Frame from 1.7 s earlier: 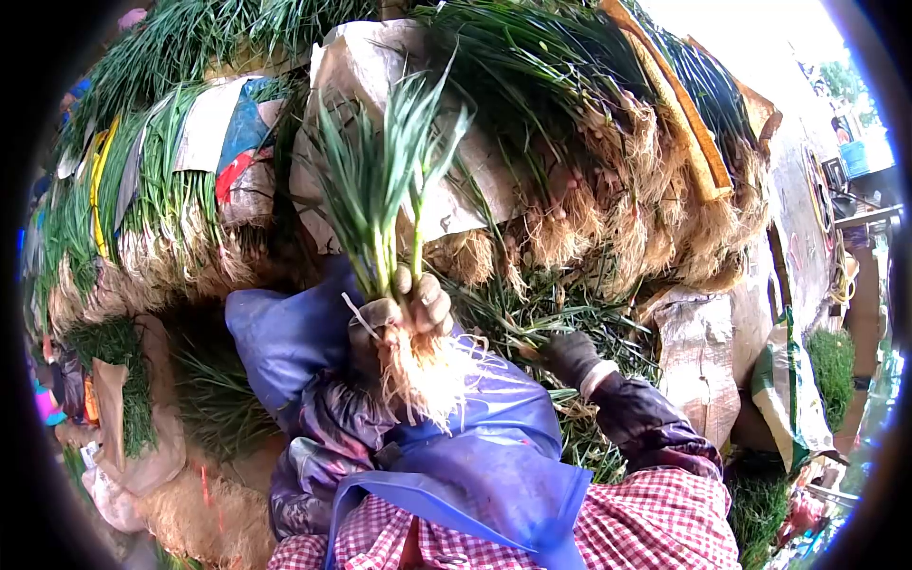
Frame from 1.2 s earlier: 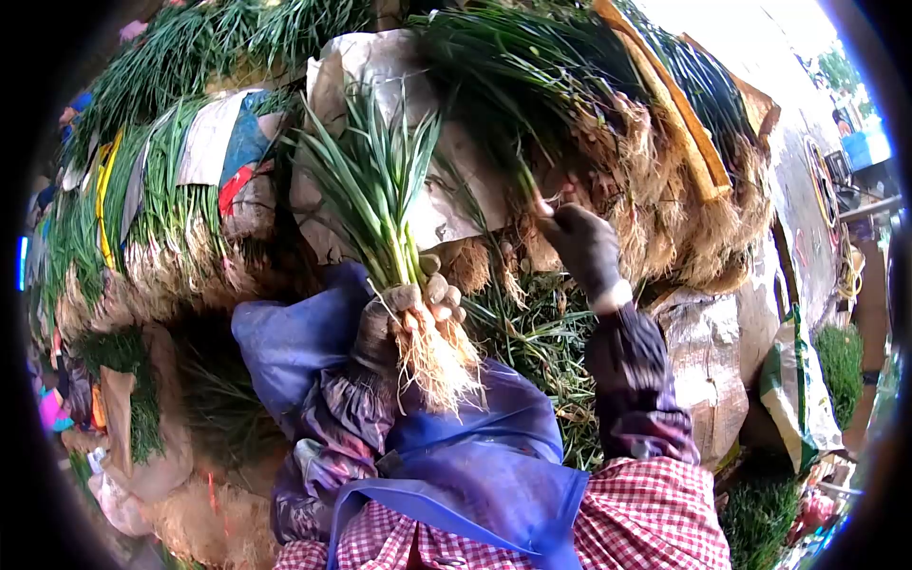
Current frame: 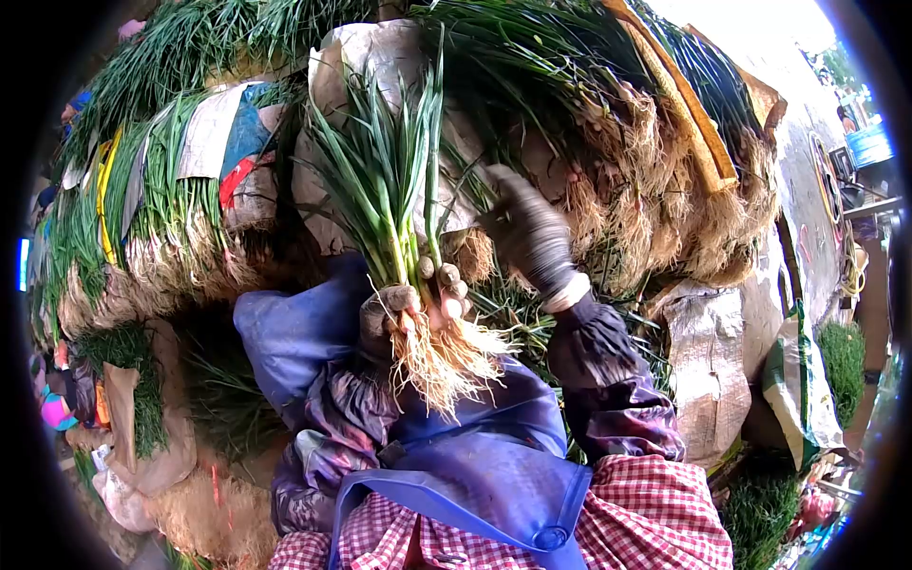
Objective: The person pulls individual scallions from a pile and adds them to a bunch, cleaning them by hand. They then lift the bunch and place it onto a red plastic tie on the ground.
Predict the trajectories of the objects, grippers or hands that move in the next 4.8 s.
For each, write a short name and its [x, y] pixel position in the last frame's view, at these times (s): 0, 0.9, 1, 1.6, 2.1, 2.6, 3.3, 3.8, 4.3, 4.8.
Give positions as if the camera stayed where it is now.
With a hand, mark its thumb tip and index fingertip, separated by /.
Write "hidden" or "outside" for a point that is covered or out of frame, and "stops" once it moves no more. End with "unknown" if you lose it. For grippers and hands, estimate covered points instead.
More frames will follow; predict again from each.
bunch of scallions: [402, 256] [404, 255] [408, 255] [392, 253] [394, 255] [399, 254] [395, 255] [398, 255] [420, 257] [392, 259]
single scallion: hidden [495, 176] [461, 212] [445, 231] [443, 226] [452, 230] hidden hidden hidden hidden
single scallion: hidden hidden hidden hidden hidden hidden [500, 174] [443, 237] [465, 241] hidden
left hand: [409, 297]/[436, 268] [422, 299]/[443, 285] [426, 291]/[443, 286] [396, 288]/[417, 292] [388, 287]/[415, 296] [392, 289]/[434, 255] [391, 294]/[437, 276] [401, 288]/[427, 292] [426, 304]/[455, 299] [401, 309]/[431, 302]
right hand: [475, 224]/[486, 184] [507, 240]/[517, 244] [485, 282]/[495, 276] [452, 219]/[447, 230] [465, 193]/[468, 195] [468, 321]/[461, 269] [526, 220]/[532, 218] [476, 274]/[477, 231] [482, 270]/[478, 271] [539, 316]/[542, 304]

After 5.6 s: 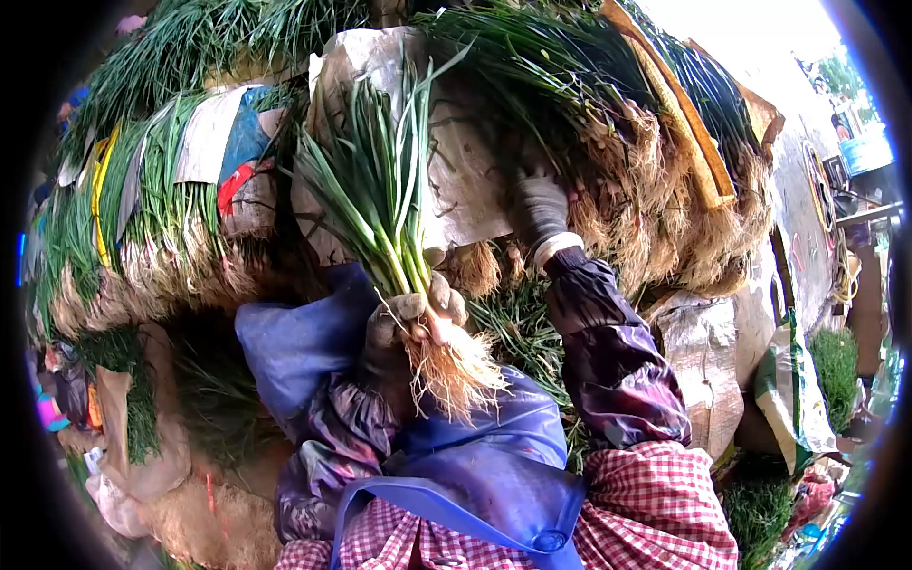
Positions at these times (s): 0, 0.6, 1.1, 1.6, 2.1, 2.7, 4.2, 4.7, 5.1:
single scallion: hidden hidden [557, 154] [520, 206] [481, 241] [471, 252] [440, 252] hidden hidden
single scallion: hidden hidden hidden hidden hidden hidden hidden [526, 181] [461, 245]
left hand: [414, 304]/[441, 294] [424, 296]/[452, 288] [429, 287]/[455, 276] [433, 288]/[458, 280] [436, 294]/[453, 294] [408, 302]/[441, 300] [425, 302]/[449, 297] [412, 296]/[443, 304] [409, 296]/[423, 309]
right hand: [515, 198]/[512, 179] [545, 187]/[550, 175] [564, 297]/[576, 282] [529, 280]/[535, 266] [482, 308]/[487, 291] [474, 306]/[473, 297] [483, 272]/[494, 265] [517, 232]/[535, 229] [475, 316]/[474, 300]

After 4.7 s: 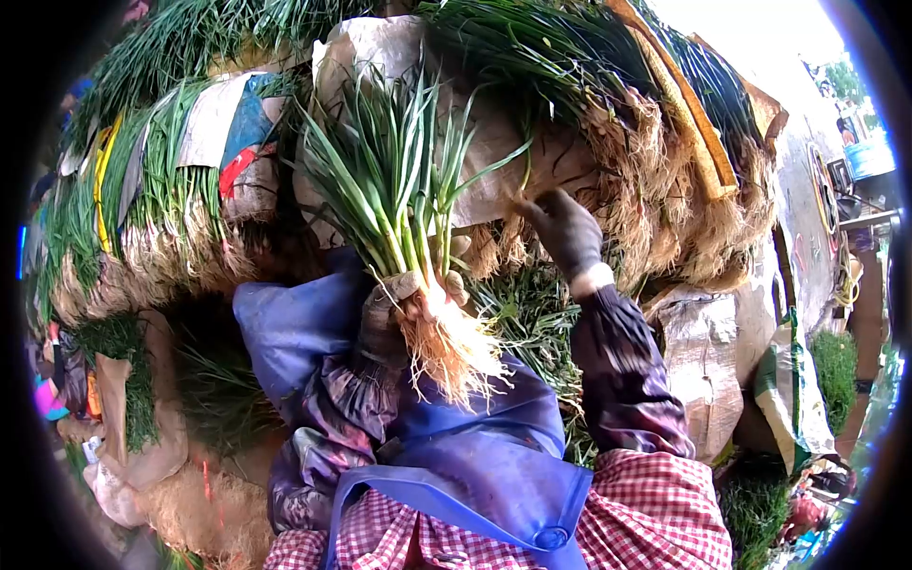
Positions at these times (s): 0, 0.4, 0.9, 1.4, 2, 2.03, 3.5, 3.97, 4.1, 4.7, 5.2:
bunch of scallions: [406, 242] [408, 242] [400, 242] [412, 240] [406, 237] [406, 237] [421, 185] [426, 197] [427, 201] [414, 220] [408, 222]
single scallion: [527, 164] [461, 224] [449, 225] hidden hidden hidden hidden hidden hidden hidden hidden
single scallion: hidden hidden hidden hidden hidden hidden [520, 134] [488, 190] [488, 195] [477, 213] [474, 215]
left hand: [410, 273]/[441, 282] [407, 275]/[421, 288] [410, 270]/[427, 284] [449, 289]/[463, 281] [447, 287]/[460, 271] [447, 287]/[460, 272] [451, 209]/[468, 205] [452, 226]/[471, 231] [461, 225]/[479, 231] [441, 245]/[461, 248] [431, 254]/[449, 257]
right hand: [518, 215]/[536, 213] [473, 295]/[473, 279] [524, 263]/[525, 256] [458, 109]/[486, 116] [470, 122]/[460, 111] [471, 123]/[461, 113] [545, 201]/[555, 192] [511, 237]/[503, 219] [573, 207]/[567, 197] [561, 272]/[560, 253] [518, 221]/[522, 220]

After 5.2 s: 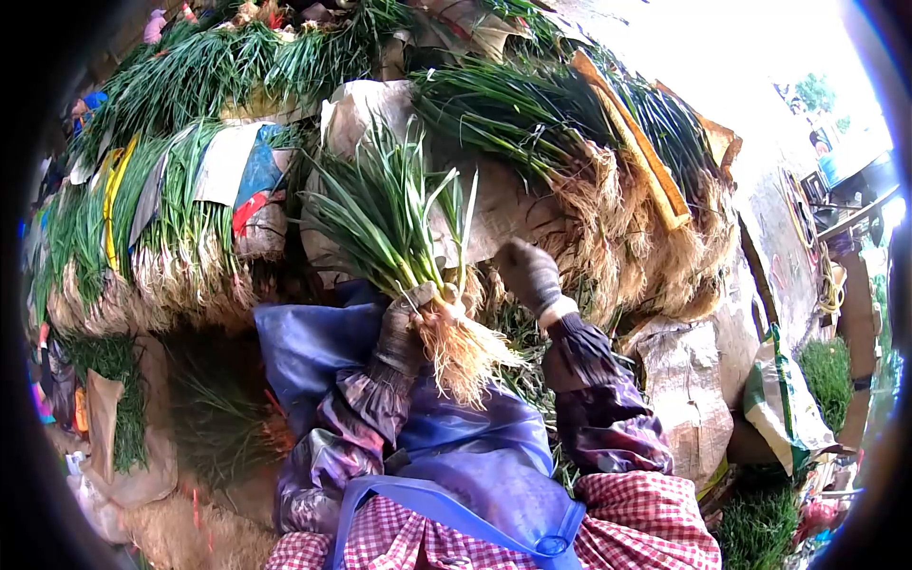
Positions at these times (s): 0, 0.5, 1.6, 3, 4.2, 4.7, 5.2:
single scallion: hidden [507, 168] [440, 241] [464, 254] hidden hidden hidden
single scallion: hidden hidden hidden hidden [440, 241] [464, 249] [442, 242]
left hand: [427, 285]/[442, 289] [405, 288]/[433, 286] [421, 287]/[443, 296] [416, 289]/[439, 286] [405, 284]/[436, 278] [414, 289]/[438, 286] [404, 282]/[432, 280]
right hand: [498, 261]/[501, 261] [537, 214]/[546, 211] [444, 244]/[460, 242] [494, 315]/[503, 318] [470, 262]/[474, 267] [464, 273]/[466, 273] [535, 223]/[543, 214]

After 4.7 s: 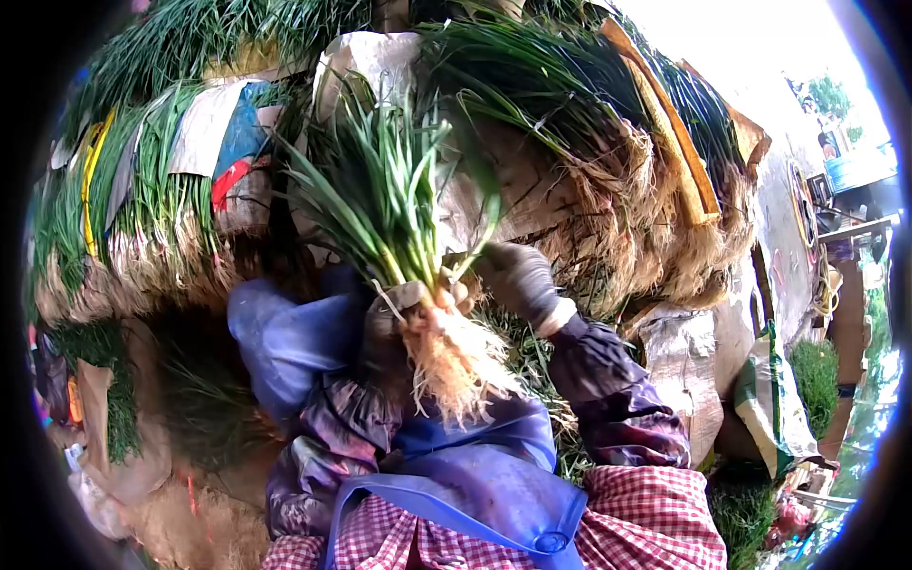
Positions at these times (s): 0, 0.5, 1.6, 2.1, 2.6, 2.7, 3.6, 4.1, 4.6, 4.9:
single scallion: [482, 239] [456, 231] hidden hidden hidden hidden hidden hidden hidden hidden
single scallion: hidden [552, 146] [470, 232] [465, 231] [469, 216] [454, 213] hidden hidden hidden hidden
left hand: [420, 286]/[448, 281] [410, 280]/[442, 275] [418, 282]/[446, 286] [428, 289]/[449, 295] [408, 285]/[439, 285] [406, 284]/[440, 277] [395, 286]/[440, 271] [416, 284]/[448, 274] stops
right hand: [477, 262]/[478, 262] [561, 209]/[571, 198] [501, 320]/[512, 323] [450, 235]/[459, 224] [577, 318]/[578, 316] [590, 261]/[594, 258] [447, 269]/[444, 243] [458, 237]/[460, 239] [562, 285]/[566, 277] [530, 215]/[530, 217]

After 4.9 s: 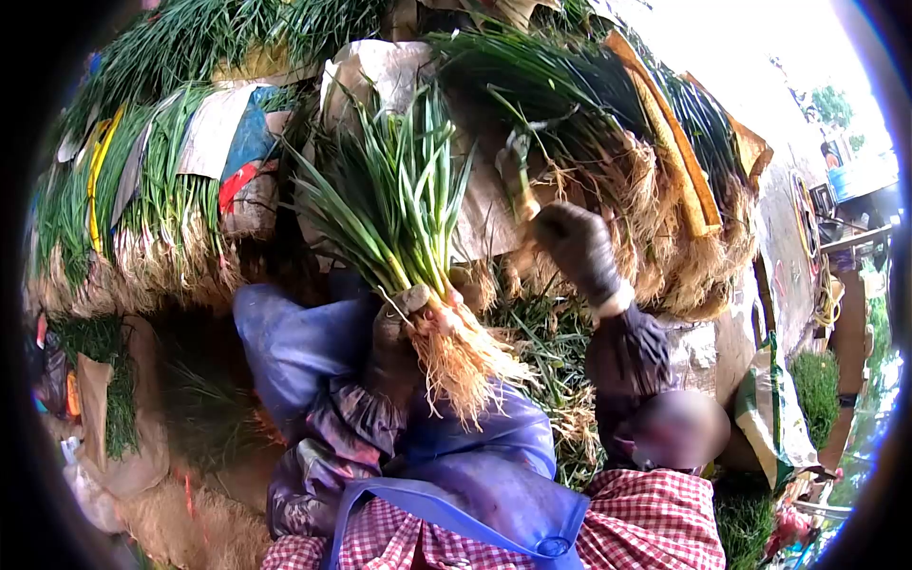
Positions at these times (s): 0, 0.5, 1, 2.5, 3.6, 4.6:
bunch of scallions: [410, 256] [423, 263] [409, 259] [392, 252] [399, 260] [407, 263]
single scallion: [523, 188] [476, 236] [464, 235] hidden hidden hidden
left hand: [417, 289]/[447, 287] [434, 299]/[457, 305] [412, 295]/[444, 282] [394, 289]/[421, 311] [401, 297]/[438, 283] [403, 298]/[445, 294]
right hand: [535, 226]/[535, 228] [470, 233]/[500, 241] [549, 312]/[559, 303] [549, 177]/[561, 174] [557, 292]/[558, 289] [480, 223]/[452, 223]

